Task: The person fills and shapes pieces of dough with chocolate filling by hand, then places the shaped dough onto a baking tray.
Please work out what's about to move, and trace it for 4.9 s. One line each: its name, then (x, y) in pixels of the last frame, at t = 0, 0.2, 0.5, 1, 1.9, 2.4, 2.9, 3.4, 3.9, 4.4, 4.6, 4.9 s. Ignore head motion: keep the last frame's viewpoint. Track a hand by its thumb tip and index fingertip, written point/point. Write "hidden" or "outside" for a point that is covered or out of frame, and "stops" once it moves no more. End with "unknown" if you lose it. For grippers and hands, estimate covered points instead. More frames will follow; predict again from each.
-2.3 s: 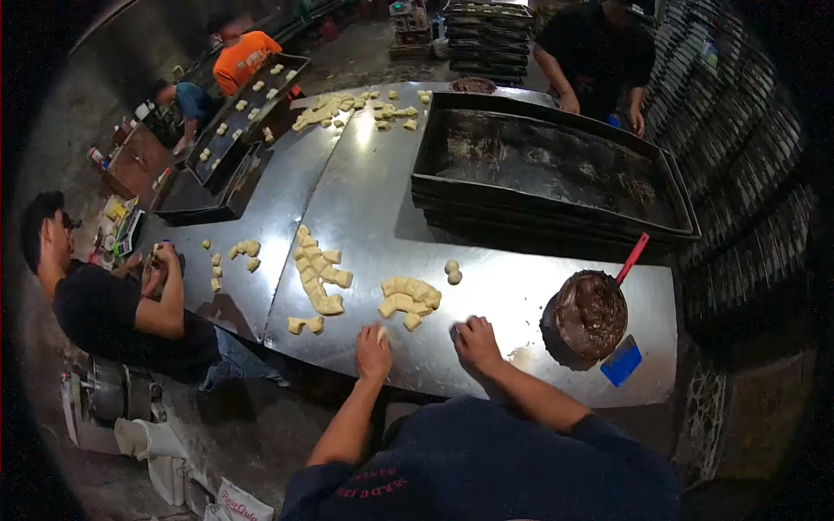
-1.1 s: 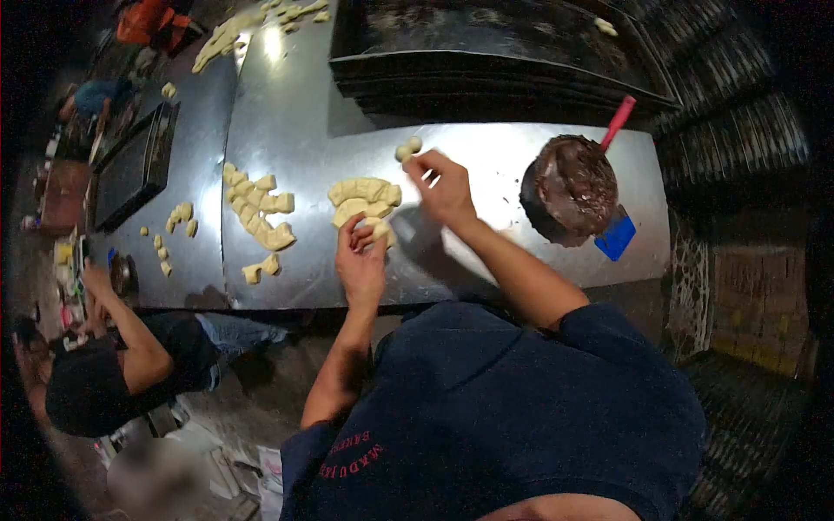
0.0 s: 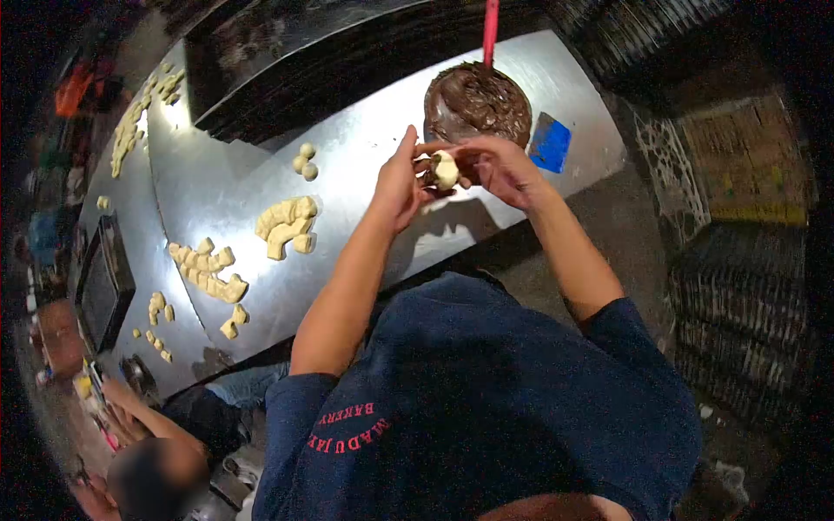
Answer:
pale dough ball: (309, 171) (309, 171) (309, 171) (309, 171) (309, 171) (309, 171) (275, 117) (241, 58) (220, 81) (231, 81) stops
pale dough piece: (444, 171) (404, 147) (337, 145) (328, 154) (387, 223) (348, 180) hidden hidden hidden (244, 73) stops
pale dough piece: hidden hidden hidden hidden hidden (277, 271) (286, 267) (283, 266) (286, 270) (288, 275) (319, 229) (333, 214)
left hand: (410, 129)/(445, 145) (365, 135)/(393, 143) (315, 149)/(320, 144) (314, 166)/(330, 158) (269, 228)/(255, 216) (277, 269)/(267, 261) (290, 262)/(279, 253) (297, 269)/(282, 252) (302, 259)/(289, 255) (301, 267)/(290, 262) (330, 219)/(311, 211) (349, 129)/(383, 154)
right hand: (467, 141)/(449, 148) (418, 125)/(423, 120) (346, 164)/(353, 145) (338, 181)/(323, 174) (380, 227)/(373, 220) (339, 183)/(341, 174) (301, 178)/(298, 170) (240, 58)/(198, 59) (222, 82)/(193, 82) (226, 172)/(200, 162) (319, 203)/(314, 190) (376, 130)/(383, 137)

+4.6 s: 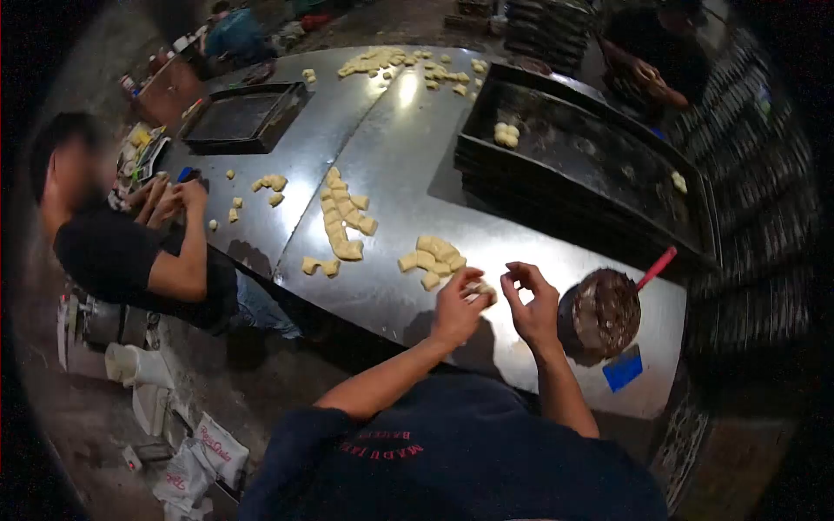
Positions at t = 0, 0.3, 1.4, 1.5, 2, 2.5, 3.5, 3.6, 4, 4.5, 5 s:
pale dough piece: (480, 290) (496, 291) (563, 295) (562, 286) (539, 260) (516, 311) hidden hidden hidden (491, 253) (490, 254)
pale dough piece: hidden hidden hidden hidden hidden hidden (417, 302) (423, 304) (422, 295) (416, 305) (495, 316)
left hand: (493, 293)/(486, 276) (587, 271)/(580, 296) (569, 277)/(570, 289) (563, 275)/(564, 277) (539, 255)/(548, 253) (496, 299)/(510, 279) (423, 303)/(424, 292) (426, 310)/(426, 298) (418, 304)/(425, 290) (419, 307)/(421, 296) (564, 255)/(561, 290)
right hand: (507, 279)/(510, 269) (601, 286)/(591, 289) (583, 301)/(587, 297) (567, 308)/(578, 298) (549, 287)/(557, 276) (525, 302)/(526, 289) (493, 316)/(493, 306) (500, 300)/(500, 291) (509, 307)/(513, 304) (488, 250)/(493, 244) (572, 293)/(562, 306)

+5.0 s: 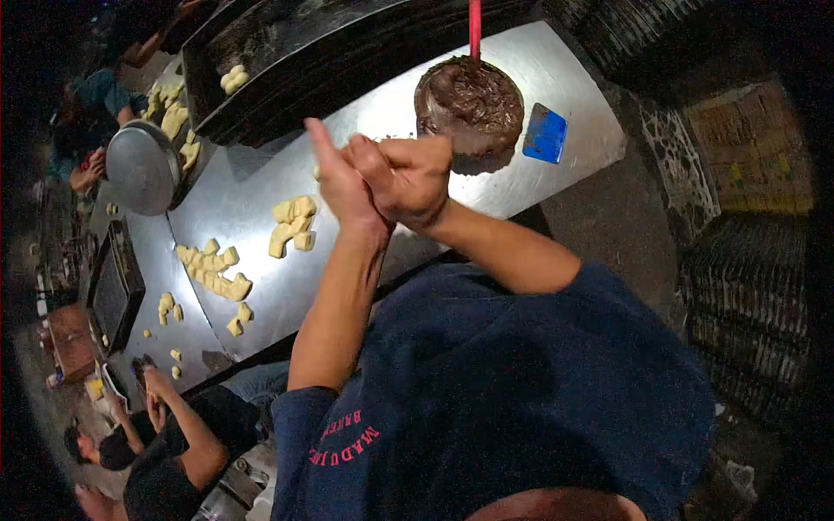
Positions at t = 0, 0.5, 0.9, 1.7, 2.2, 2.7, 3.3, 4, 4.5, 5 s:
pale dough piece: (369, 214) (443, 149) (365, 154) hidden hidden (367, 180) (307, 167) (316, 167) stops
pale dough piece: hidden hidden hidden hidden (272, 287) (290, 273) (307, 274) (454, 186) (501, 149) (385, 148)
left hand: (315, 126)/(352, 154) (392, 134)/(419, 139) (330, 143)/(358, 146) (313, 233)/(315, 228) (273, 281)/(264, 276) (292, 269)/(285, 260) (297, 273)/(287, 262) (374, 158)/(402, 179) (386, 167)/(404, 179) (343, 143)/(360, 140)
right hand: (351, 152)/(367, 168) (449, 152)/(450, 151) (370, 142)/(374, 133) (380, 191)/(370, 182) (375, 209)/(366, 203) (369, 188)/(367, 181) (296, 171)/(301, 162) (468, 181)/(461, 180) (508, 149)/(502, 141) (383, 145)/(389, 134)

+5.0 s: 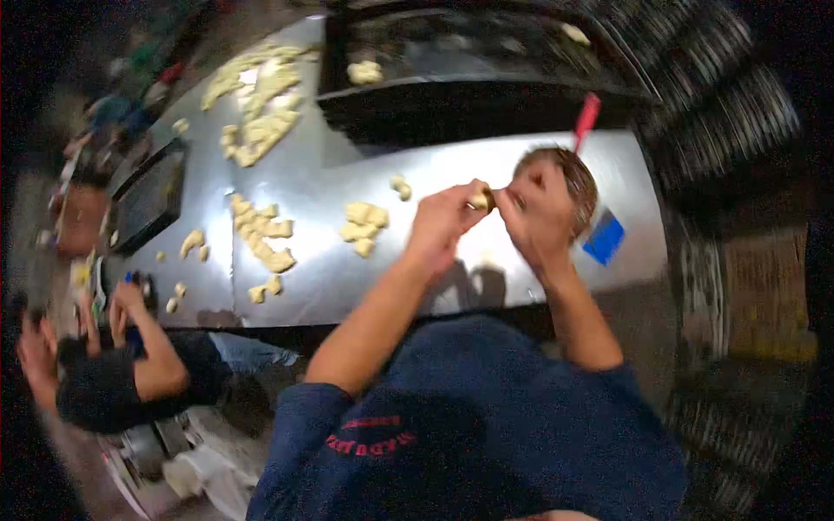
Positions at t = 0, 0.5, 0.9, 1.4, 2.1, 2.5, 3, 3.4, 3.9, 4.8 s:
pale dough piece: (481, 199) (433, 185) (429, 191) hidden hidden (450, 251) (405, 193) stops
pale dough piece: hidden hidden hidden hidden (295, 219) (350, 270) (366, 248) (443, 239) (534, 230) (456, 184)
left hand: (463, 181)/(473, 184) (428, 180)/(431, 171) (408, 188)/(419, 187) (355, 218)/(350, 199) (301, 217)/(296, 209) (351, 273)/(353, 261) (374, 248)/(366, 239) (431, 165)/(452, 196) (487, 193)/(505, 210) (436, 184)/(444, 179)
right hand: (497, 198)/(505, 191) (446, 216)/(450, 196) (442, 213)/(429, 201) (431, 247)/(426, 244) (433, 247)/(434, 243) (436, 238)/(438, 235) (394, 193)/(398, 192) (464, 198)/(465, 212) (537, 242)/(535, 235) (465, 205)/(464, 192)

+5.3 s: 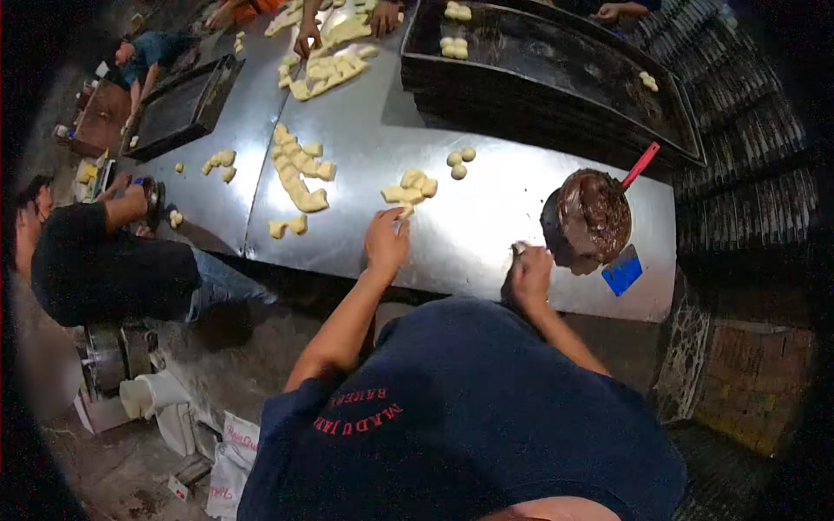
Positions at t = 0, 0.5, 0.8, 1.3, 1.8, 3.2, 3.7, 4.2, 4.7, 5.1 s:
pale dough piece: (455, 159) (455, 159) (455, 159) (455, 159) (455, 159) (519, 58) stops
pale dough piece: (459, 171) (459, 171) (459, 171) (459, 171) (459, 171) (519, 65) stops
pale dough piece: (520, 249) (474, 231) (476, 218) (478, 196) (481, 174) hidden (532, 69) stops
pale dough piece: (405, 212) (412, 237) (392, 222) (399, 213) (398, 214) (398, 214) (481, 240) (555, 267) (556, 232) (548, 177)
left hand: (413, 225)/(408, 213) (414, 242)/(411, 223) (423, 239)/(418, 229) (407, 218)/(403, 210) (407, 218)/(403, 209) (405, 218)/(400, 205) (519, 176)/(520, 185) (498, 206)/(506, 234) (556, 189)/(556, 212) (551, 166)/(553, 169)
right hand: (519, 256)/(516, 241) (477, 235)/(476, 224) (494, 238)/(496, 234) (476, 230)/(478, 223) (478, 175)/(485, 164) (521, 66)/(498, 40) (547, 156)/(543, 183) (563, 267)/(560, 260) (581, 241)/(574, 226) (570, 207)/(579, 190)

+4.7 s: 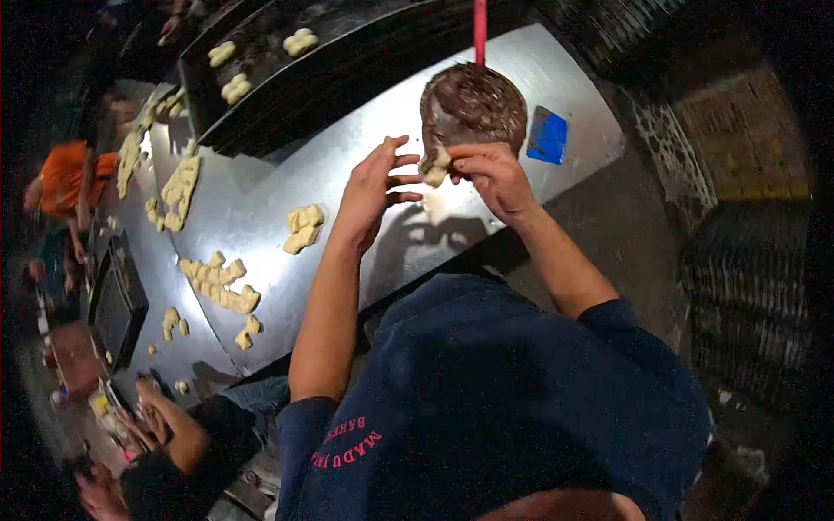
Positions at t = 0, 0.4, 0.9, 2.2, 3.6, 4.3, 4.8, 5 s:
pale dough piece: (437, 167) (372, 136) (323, 136) hidden (323, 187) stops
pale dough piece: hidden hidden hidden (299, 280) hidden (415, 173) (333, 165) (310, 182)
left hand: (385, 142)/(413, 155) (349, 136)/(358, 132) (297, 150)/(312, 139) (302, 283)/(293, 276) (344, 155)/(379, 182) (375, 140)/(410, 153) (315, 171)/(321, 161) (306, 180)/(307, 165)
right hand: (456, 164)/(440, 155) (393, 161)/(387, 136) (358, 165)/(341, 139) (363, 199)/(362, 193) (387, 190)/(395, 193) (426, 145)/(416, 156) (337, 172)/(342, 149) (344, 189)/(330, 183)

